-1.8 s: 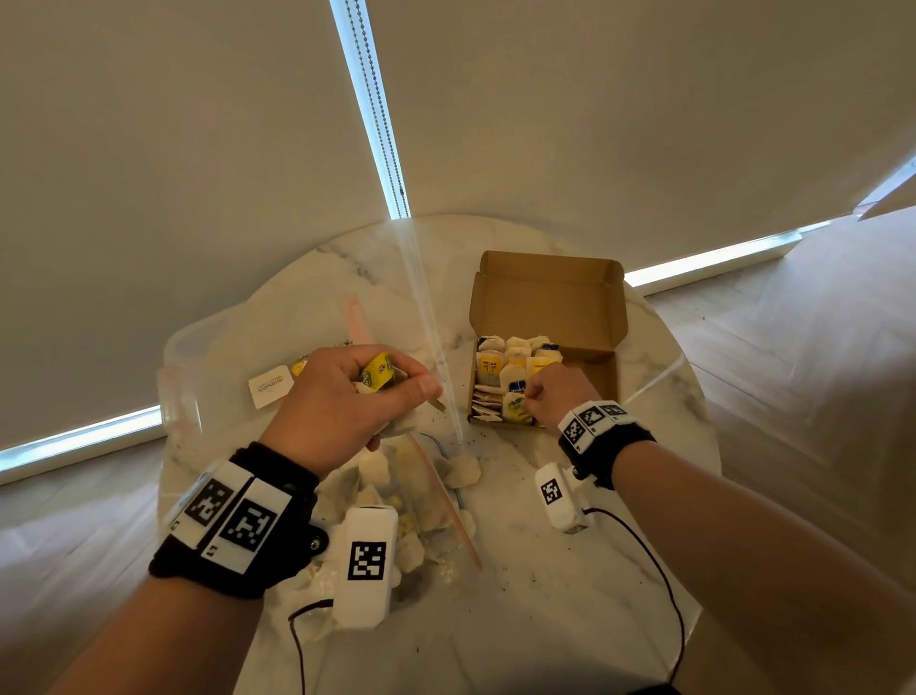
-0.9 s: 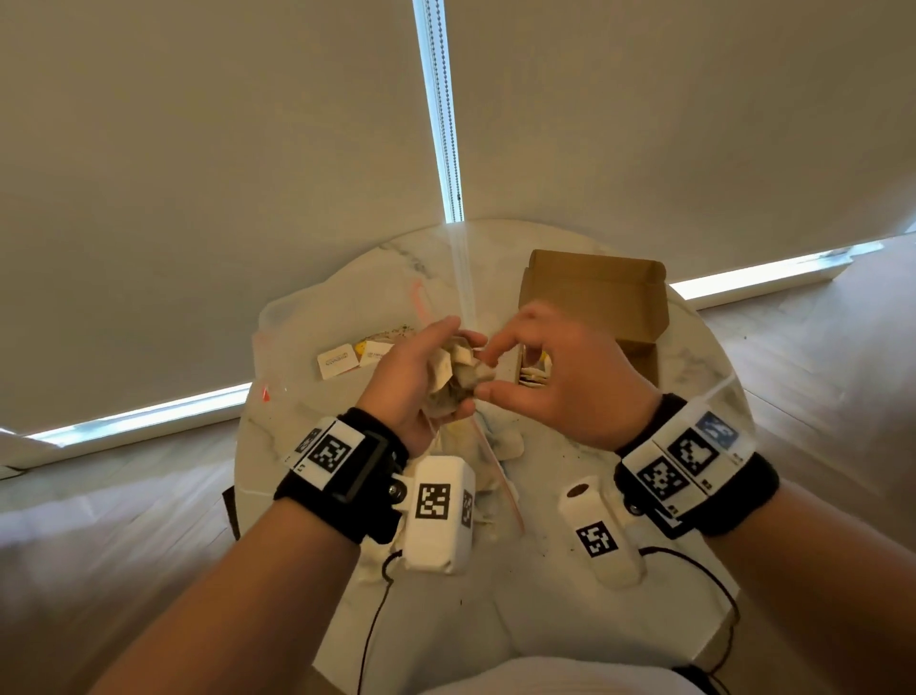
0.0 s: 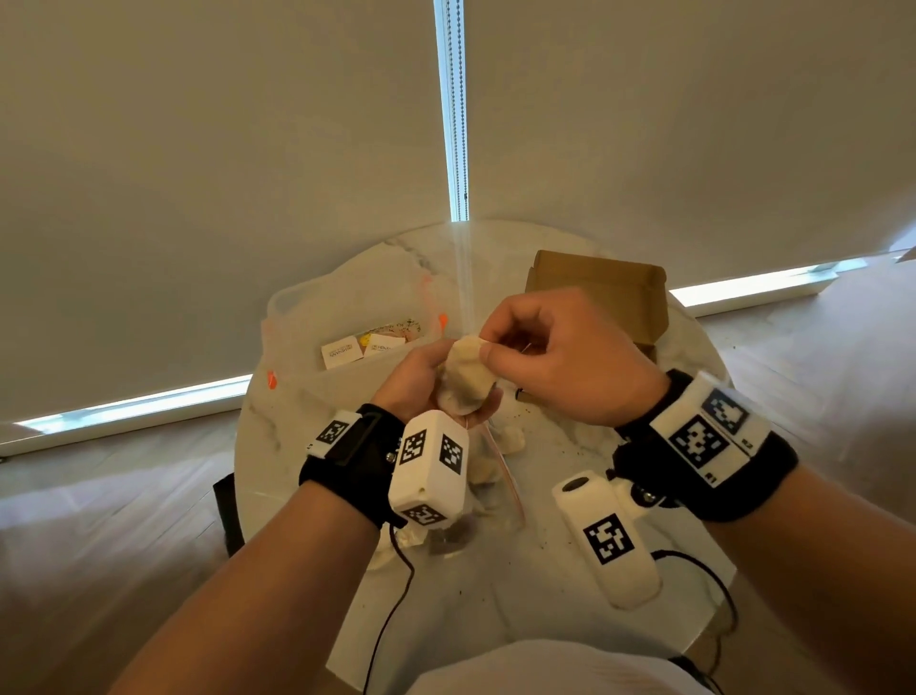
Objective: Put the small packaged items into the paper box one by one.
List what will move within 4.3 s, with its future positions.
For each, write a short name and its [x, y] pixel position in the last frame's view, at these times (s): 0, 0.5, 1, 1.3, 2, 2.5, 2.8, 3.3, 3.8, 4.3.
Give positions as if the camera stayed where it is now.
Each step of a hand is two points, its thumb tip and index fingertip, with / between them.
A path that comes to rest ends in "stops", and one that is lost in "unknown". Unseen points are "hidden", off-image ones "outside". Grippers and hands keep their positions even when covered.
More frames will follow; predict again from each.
bunch of tea bags: [449, 397] [456, 375] [429, 356] [466, 353] [464, 343] [472, 317] [472, 314] [469, 314] [480, 354] [478, 350]
tea bag with yellow-green tag: [468, 370] [538, 301] [561, 309] [535, 340] [500, 322] [517, 303] [517, 298] [513, 298] [528, 350] [526, 342]
left hand: [476, 347]/[494, 353] [467, 358]/[467, 341] [429, 342]/[435, 327] [501, 330]/[504, 329] [485, 304]/[492, 303] [502, 278]/[506, 278] [500, 272]/[504, 274] [496, 272]/[498, 273] [513, 325]/[515, 324] [511, 316]/[512, 318]
right hand: [478, 349]/[481, 353] [560, 277]/[556, 286] [582, 292]/[578, 295] [546, 325]/[547, 330] [518, 338]/[508, 330] [510, 389]/[500, 390] [529, 428]/[498, 404] [528, 391]/[520, 381] [545, 276]/[540, 254] [545, 339]/[540, 302]

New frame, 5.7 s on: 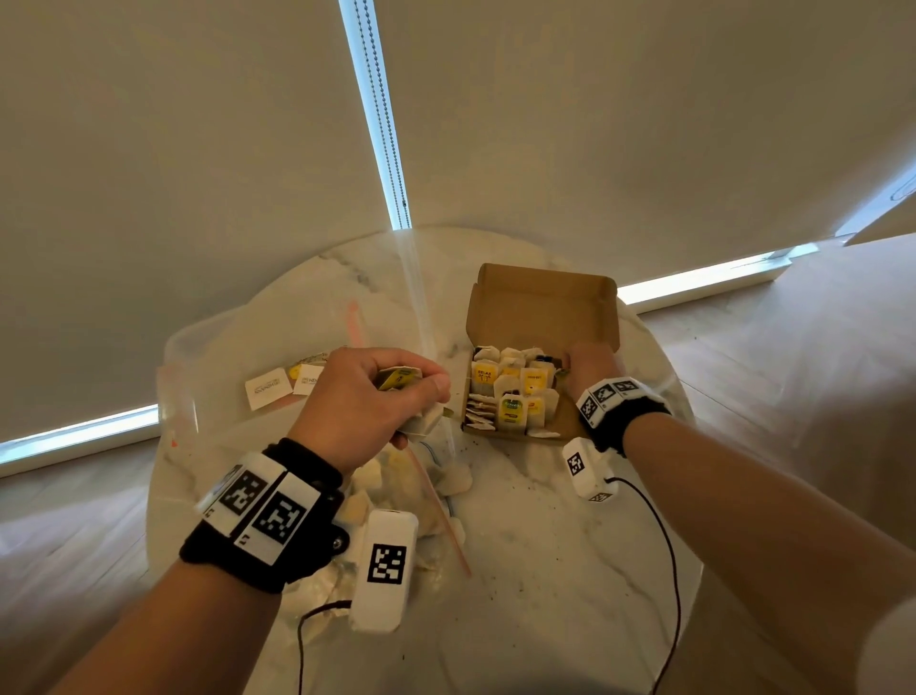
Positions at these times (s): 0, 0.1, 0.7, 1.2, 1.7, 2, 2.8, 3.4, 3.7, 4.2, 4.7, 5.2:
bunch of tea bags: [412, 400] [413, 398] [410, 401] [403, 414] [400, 435] [405, 446] [378, 462] [370, 444] [382, 429] [376, 417] [374, 444] [380, 493]
tea bag with yellow-green tag: hidden hidden hidden hidden [418, 410] [425, 405] [434, 431] [413, 394] [429, 373] [423, 357] [435, 380] [430, 454]
left hand: [443, 376]/[448, 379] [443, 376]/[446, 377] [442, 383]/[443, 380] [450, 428]/[448, 400] [441, 447]/[437, 415] [426, 419]/[429, 398] [370, 398]/[411, 402] [389, 371]/[397, 383] [400, 358]/[410, 369] [393, 343]/[400, 354] [401, 367]/[407, 384] [412, 421]/[420, 434]
right hand: [570, 366]/[571, 371] [573, 363]/[573, 367] [572, 360]/[572, 356] [409, 395]/[405, 387] [423, 400]/[422, 395] [429, 402]/[432, 387] [426, 406]/[420, 401] [440, 410]/[447, 420] [423, 462]/[418, 457] [436, 477]/[407, 469] [436, 435]/[436, 435] [423, 372]/[413, 353]

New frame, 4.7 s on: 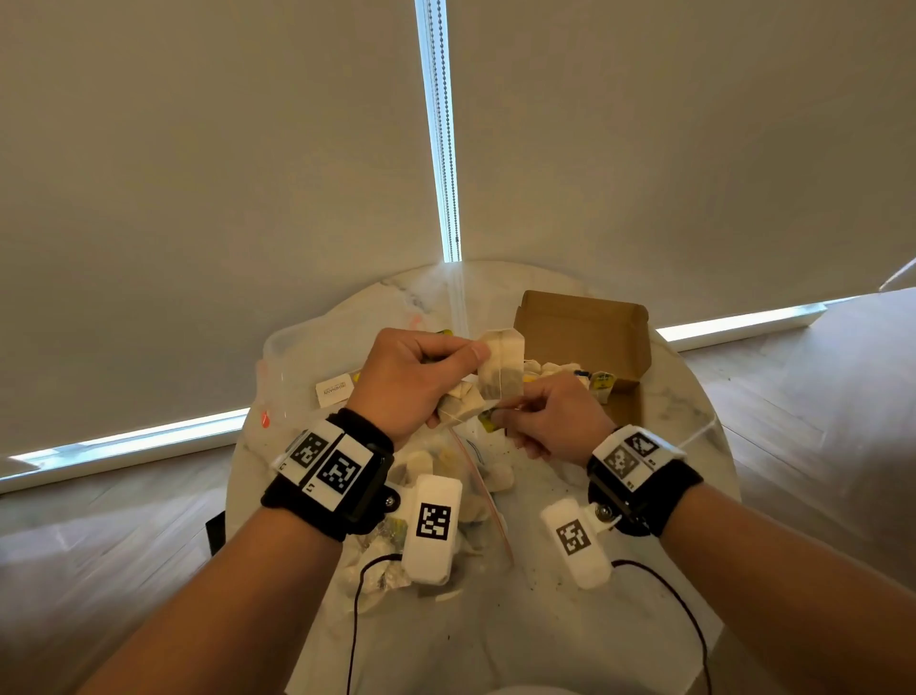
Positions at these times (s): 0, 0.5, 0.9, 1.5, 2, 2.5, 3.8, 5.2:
bunch of tea bags: [458, 401] [458, 444] [457, 440] [452, 441] [450, 437] [452, 427] hidden hidden
tea bag with yellow-green tag: [501, 363] [501, 413] [493, 406] [500, 388] [492, 388] [486, 382] [441, 364] hidden
tea bag with yellow-green tag: hidden hidden hidden hidden hidden hidden [567, 338] [492, 367]
left hand: [480, 344]/[486, 355] [485, 388]/[492, 398] [475, 382]/[485, 391] [461, 387]/[479, 377] [458, 383]/[474, 389] [431, 333]/[490, 367] [416, 407]/[443, 347] [473, 346]/[475, 347]
right hand: [496, 415]/[495, 416] [498, 347]/[491, 332] [517, 395]/[506, 378] [516, 382]/[510, 373] [510, 378]/[501, 369] [503, 365]/[511, 360] [570, 326]/[559, 320] [496, 371]/[491, 360]

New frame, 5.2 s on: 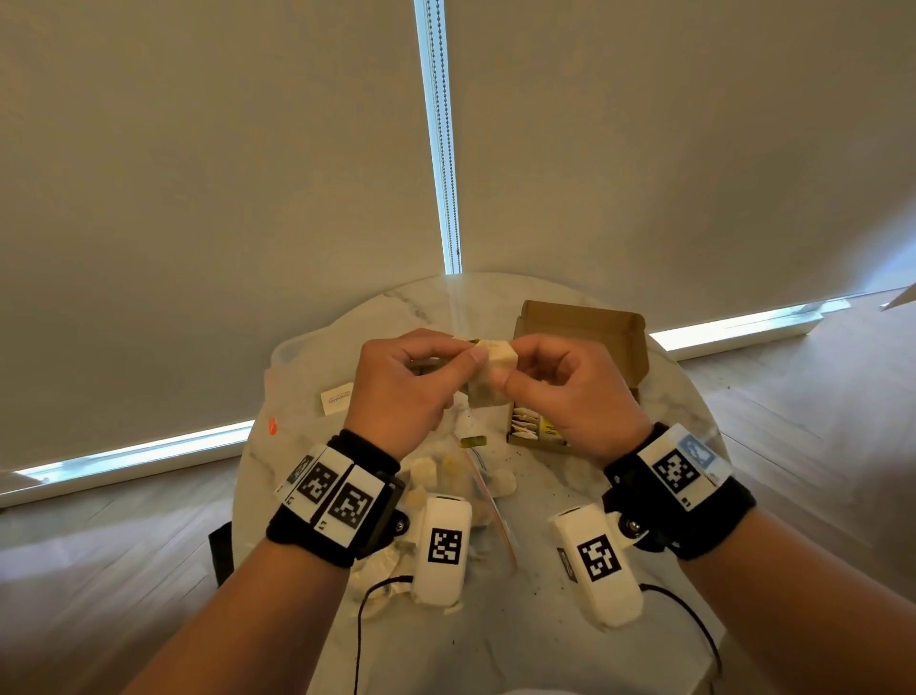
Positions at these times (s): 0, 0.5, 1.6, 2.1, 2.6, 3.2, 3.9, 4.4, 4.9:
tea bag with yellow-green tag: hidden hidden [430, 335] [428, 330] [435, 331] [443, 351] [451, 372] [475, 364] [495, 374]
tea bag with yellow-green tag: [492, 370] [494, 364] [493, 340] [491, 329] [503, 338] [516, 378] [512, 378] [509, 387] [499, 382]
left hand: [474, 350]/[476, 351] [486, 347]/[495, 346] [473, 322]/[478, 320] [475, 315]/[479, 313] [481, 321]/[488, 312] [494, 361]/[501, 354] [492, 362]/[499, 360] [475, 367]/[485, 363] [486, 384]/[485, 358]
right hand: [496, 373]/[491, 363] [501, 346]/[496, 342] [491, 391]/[483, 368] [491, 429]/[473, 418] [502, 409]/[491, 400] [521, 323]/[512, 307] [528, 371]/[519, 335] [526, 378]/[524, 372] [510, 372]/[510, 365]

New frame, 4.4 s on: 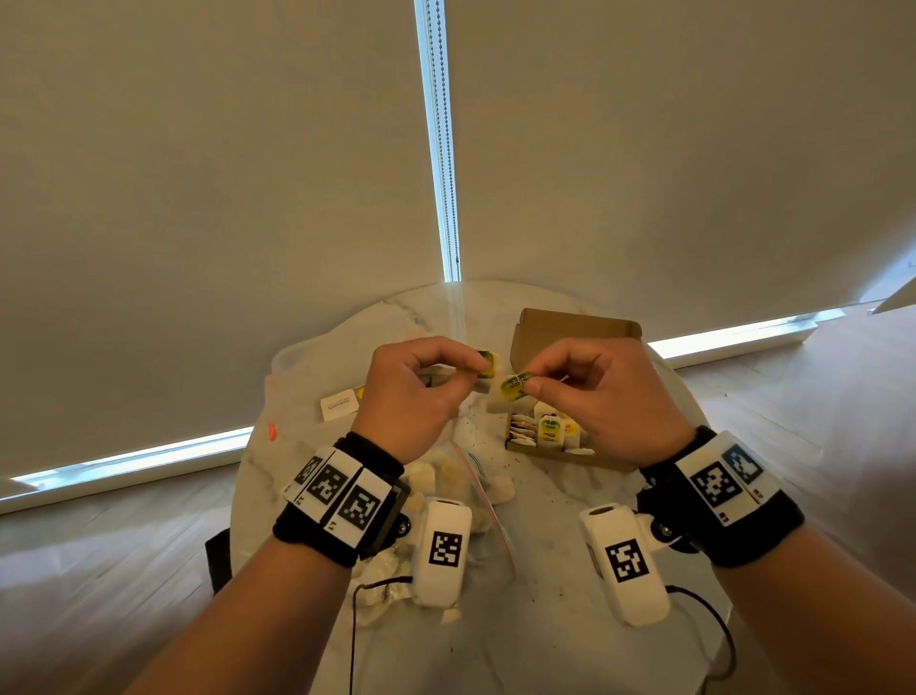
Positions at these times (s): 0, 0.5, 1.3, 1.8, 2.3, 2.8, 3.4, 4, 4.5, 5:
tea bag with yellow-green tag: [475, 370] [494, 380] [610, 400] [596, 403] stops
tea bag with yellow-green tag: [508, 393] [498, 387] [610, 404] [596, 407] stops
plain white tea bag: hidden hidden hidden hidden hidden [457, 397] [506, 396] [599, 426] [599, 427] [581, 431]
left hand: [475, 373]/[485, 369] [486, 390]/[484, 365] [482, 365]/[488, 367] [480, 362]/[486, 365] [467, 355]/[480, 364] [438, 340]/[475, 353] [493, 415]/[502, 394] [467, 418]/[481, 409] [462, 414]/[475, 406] [457, 411]/[471, 403]
right hand: [525, 384]/[523, 378] [509, 379]/[509, 371] [614, 388]/[618, 387] [614, 398]/[608, 399] [613, 403]/[616, 413] [485, 399]/[486, 380] [522, 381]/[511, 378] [601, 419]/[604, 421] [600, 412]/[619, 410] [582, 447]/[582, 442]

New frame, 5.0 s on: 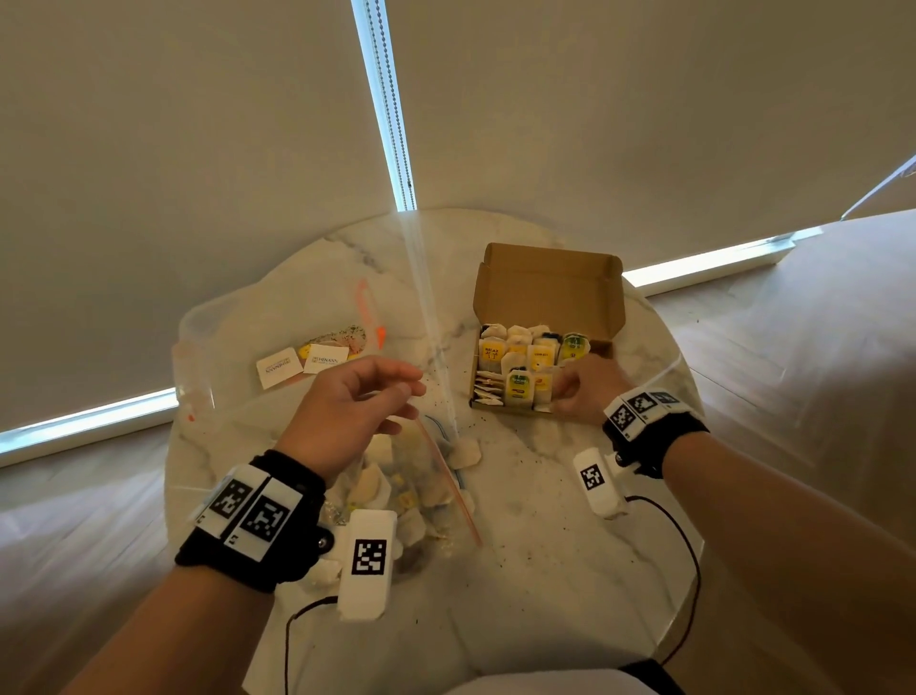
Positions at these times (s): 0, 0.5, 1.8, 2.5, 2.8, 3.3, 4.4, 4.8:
bunch of tea bags: hidden hidden hidden hidden hidden [463, 462] [476, 429] [440, 482]
small white tea bag: hidden hidden hidden [371, 443] [371, 443] [369, 443] [401, 466] hidden
left hand: [402, 388]/[418, 378] [402, 388]/[416, 377] [415, 486]/[437, 460] [409, 489]/[423, 490] [408, 492]/[428, 488] [406, 499]/[422, 483] [456, 500]/[452, 458] [447, 486]/[467, 451]
right hand: [552, 405]/[553, 400] [546, 383]/[543, 379] [473, 457]/[466, 435] [445, 494]/[435, 465] [437, 499]/[430, 474] [456, 480]/[452, 466] [457, 451]/[446, 437] [434, 506]/[430, 468]

